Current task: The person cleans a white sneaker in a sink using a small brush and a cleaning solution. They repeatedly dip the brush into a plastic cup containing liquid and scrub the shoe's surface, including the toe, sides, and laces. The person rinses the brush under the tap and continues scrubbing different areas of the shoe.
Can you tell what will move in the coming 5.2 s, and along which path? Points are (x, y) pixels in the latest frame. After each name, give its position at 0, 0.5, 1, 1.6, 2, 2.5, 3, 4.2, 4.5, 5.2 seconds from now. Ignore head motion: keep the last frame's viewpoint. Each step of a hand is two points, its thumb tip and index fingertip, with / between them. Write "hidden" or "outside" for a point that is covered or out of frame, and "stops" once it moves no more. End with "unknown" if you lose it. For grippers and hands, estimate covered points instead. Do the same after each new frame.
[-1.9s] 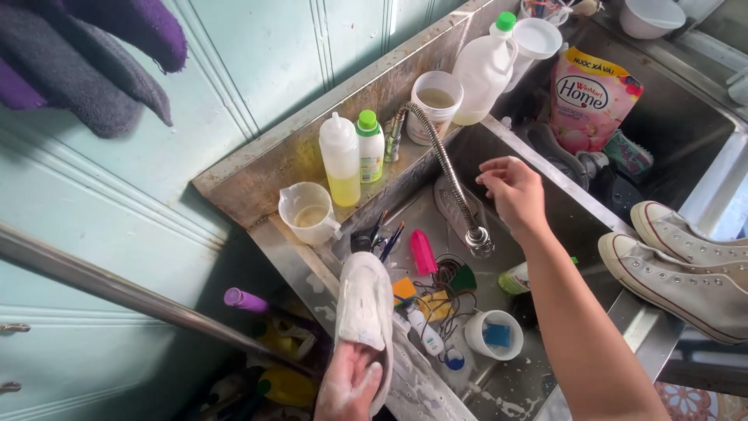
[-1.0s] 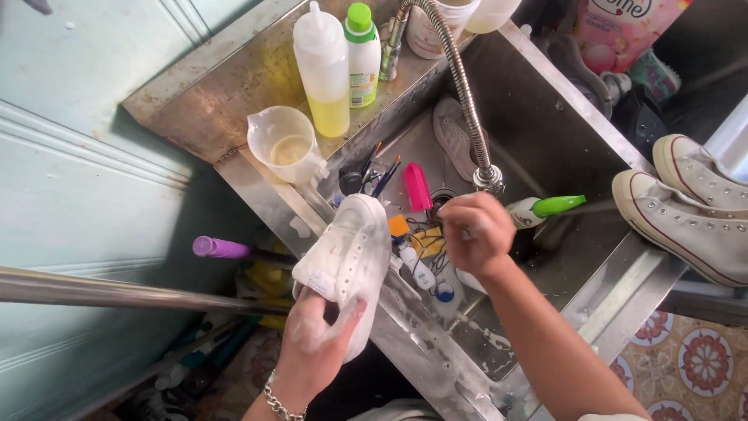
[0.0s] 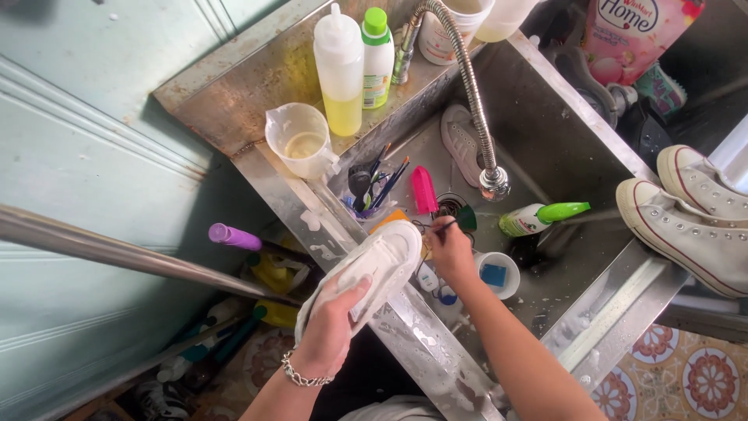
white low-top sneaker: (368, 275) (367, 263) (366, 263) (362, 262) (363, 261) (363, 260) (362, 259) (364, 246) stops
long blue paintbrush: (439, 228) (400, 111) (365, 108) (476, 234) (470, 238) (497, 246) (474, 258) (326, 115) (411, 121) (468, 199)
left hand: (370, 279)/(379, 256) (359, 267)/(376, 247) (358, 274)/(375, 252) (357, 272)/(369, 256) (358, 273)/(369, 254) (357, 271)/(370, 249) (357, 269)/(370, 246) (355, 261)/(363, 244) (353, 260)/(364, 243) (354, 265)/(366, 235)
right hand: (431, 234)/(434, 229) (347, 125)/(367, 118) (334, 114)/(334, 108) (447, 225)/(460, 232) (436, 229)/(446, 235) (462, 229)/(473, 237) (436, 250)/(444, 257) (311, 128)/(314, 127) (375, 123)/(384, 122) (435, 197)/(445, 201)

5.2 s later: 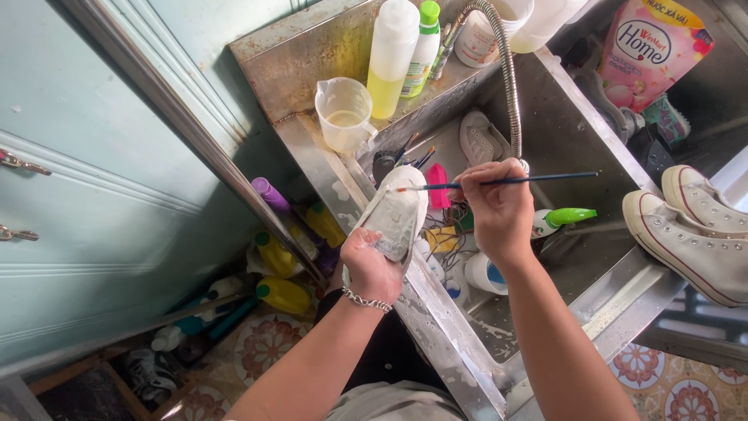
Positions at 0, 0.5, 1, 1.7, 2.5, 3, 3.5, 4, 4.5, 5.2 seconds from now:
long blue paintbrush: (498, 181) (509, 209) (495, 215) (515, 230) (464, 115) (475, 196) (507, 204) (511, 285) (488, 256) (491, 255)
left hand: (381, 237)/(391, 213) (380, 235)/(389, 210) (383, 235)/(389, 208) (380, 236)/(387, 212) (377, 223)/(387, 203) (329, 210)/(384, 184) (333, 208)/(381, 190) (336, 207)/(355, 198) (337, 208)/(372, 192) (337, 204)/(375, 190)
right hand: (466, 178)/(476, 182) (484, 200)/(493, 207) (472, 207)/(481, 213) (468, 209)/(478, 223) (436, 110)/(444, 110) (460, 190)/(471, 190) (477, 196)/(489, 201) (470, 267)/(480, 278) (445, 235)/(448, 244) (450, 237)/(459, 248)

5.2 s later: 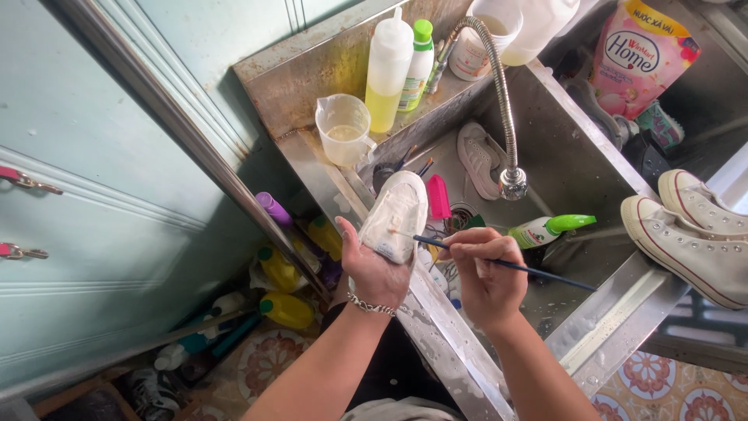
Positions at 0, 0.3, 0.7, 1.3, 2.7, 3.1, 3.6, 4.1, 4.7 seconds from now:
white low-top sneaker: (393, 220) (394, 221) (394, 223) (392, 220) (395, 233) (413, 247) stops
long blue paintbrush: (492, 260) (424, 127) (408, 113) (506, 212) (518, 214) (519, 252) (509, 255) (504, 260) (504, 266)
left hand: (340, 214)/(376, 200) (340, 219)/(381, 202) (344, 223)/(377, 203) (343, 218)/(386, 198) (380, 296)/(394, 280) (396, 303)/(390, 267) stops
right hand: (451, 243)/(461, 254) (400, 122)/(403, 126) (386, 113)/(391, 112) (494, 204)/(505, 207) (515, 206)/(526, 213) (522, 244)/(528, 248) (512, 247)/(519, 252) (503, 251)/(510, 257) (503, 257)/(512, 263)

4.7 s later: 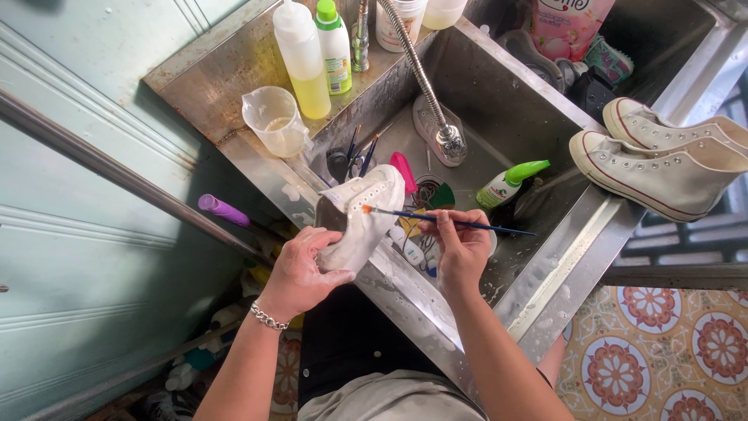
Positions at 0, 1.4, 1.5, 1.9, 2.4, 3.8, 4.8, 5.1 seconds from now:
white low-top sneaker: (360, 219) (342, 209) (337, 215) (336, 214) (341, 205) (346, 204) (341, 205) (342, 209)
long blue paintbrush: (448, 221) (381, 120) (338, 95) (332, 97) (438, 190) (432, 207) (430, 213) (384, 133)
left hand: (354, 274)/(342, 243) (351, 264)/(329, 228) (349, 262)/(327, 226) (345, 257)/(327, 222) (347, 251)/(333, 218) (354, 254)/(333, 206) (354, 256)/(327, 209) (351, 262)/(330, 219)
right hand: (445, 212)/(455, 217) (369, 116)/(370, 114) (314, 98)/(320, 98) (311, 100)/(315, 100) (434, 183)/(444, 184) (423, 197)/(437, 202) (414, 202)/(427, 211) (358, 126)/(371, 133)

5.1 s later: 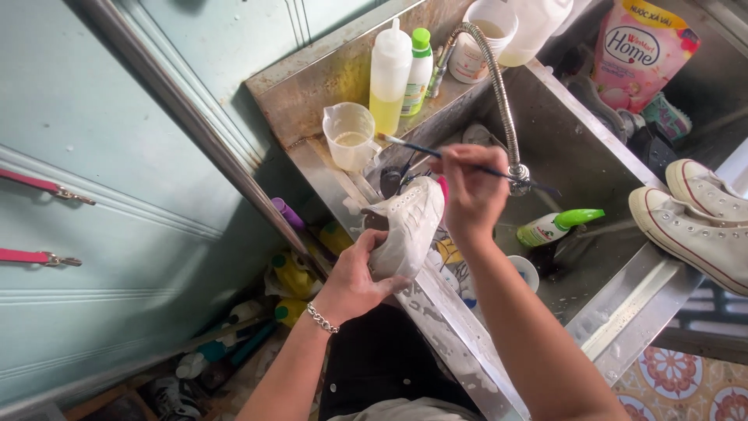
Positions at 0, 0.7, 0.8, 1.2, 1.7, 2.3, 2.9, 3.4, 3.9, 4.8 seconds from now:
long blue paintbrush: (470, 165) (488, 171) (506, 211) (520, 258) (499, 277) (508, 282) (506, 282) (518, 276) (504, 240) (378, 108)
left hand: (409, 285)/(391, 238) (407, 283)/(403, 241) (410, 287)/(408, 239) (415, 287)/(411, 237) (419, 285)/(414, 238) (420, 287)/(413, 237) (415, 290)/(412, 236) (417, 290)/(410, 237) (413, 294)/(405, 242) (397, 268)/(380, 251)
right hand: (444, 154)/(456, 162) (476, 162)/(490, 166) (502, 202)/(515, 207) (514, 248)/(526, 257) (487, 265)/(502, 276) (502, 268)/(516, 279) (506, 272)/(519, 280) (516, 266)/(527, 276) (502, 229)/(513, 238) (361, 130)/(365, 123)

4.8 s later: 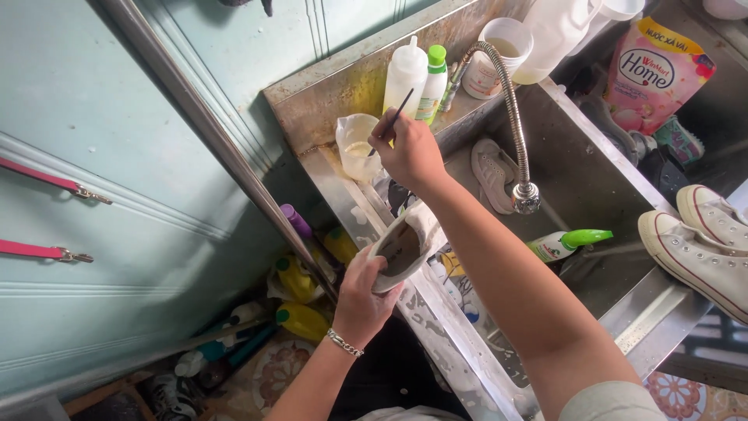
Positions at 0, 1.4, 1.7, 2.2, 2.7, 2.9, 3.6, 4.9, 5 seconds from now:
white low-top sneaker: (407, 243) (429, 236) (435, 234) (445, 237) (447, 240) (447, 239) (432, 238) (444, 226) (443, 226)
long blue paintbrush: (392, 122) (563, 283) (572, 290) (572, 309) (557, 314) (557, 316) (387, 126) (563, 318) (557, 298)
left hand: (402, 281)/(386, 264) (428, 269)/(407, 243) (433, 265)/(415, 236) (445, 264)/(430, 232) (449, 266)/(434, 231) (447, 265)/(432, 230) (431, 261)/(428, 261) (429, 264)/(438, 264) (430, 264)/(438, 264)
right hand: (374, 142)/(377, 135) (551, 266)/(567, 284) (561, 274)/(572, 291) (553, 289)/(563, 306) (536, 296)/(544, 311) (540, 297)/(545, 313) (374, 137)/(379, 135) (546, 295)/(552, 313) (543, 279)/(548, 295)

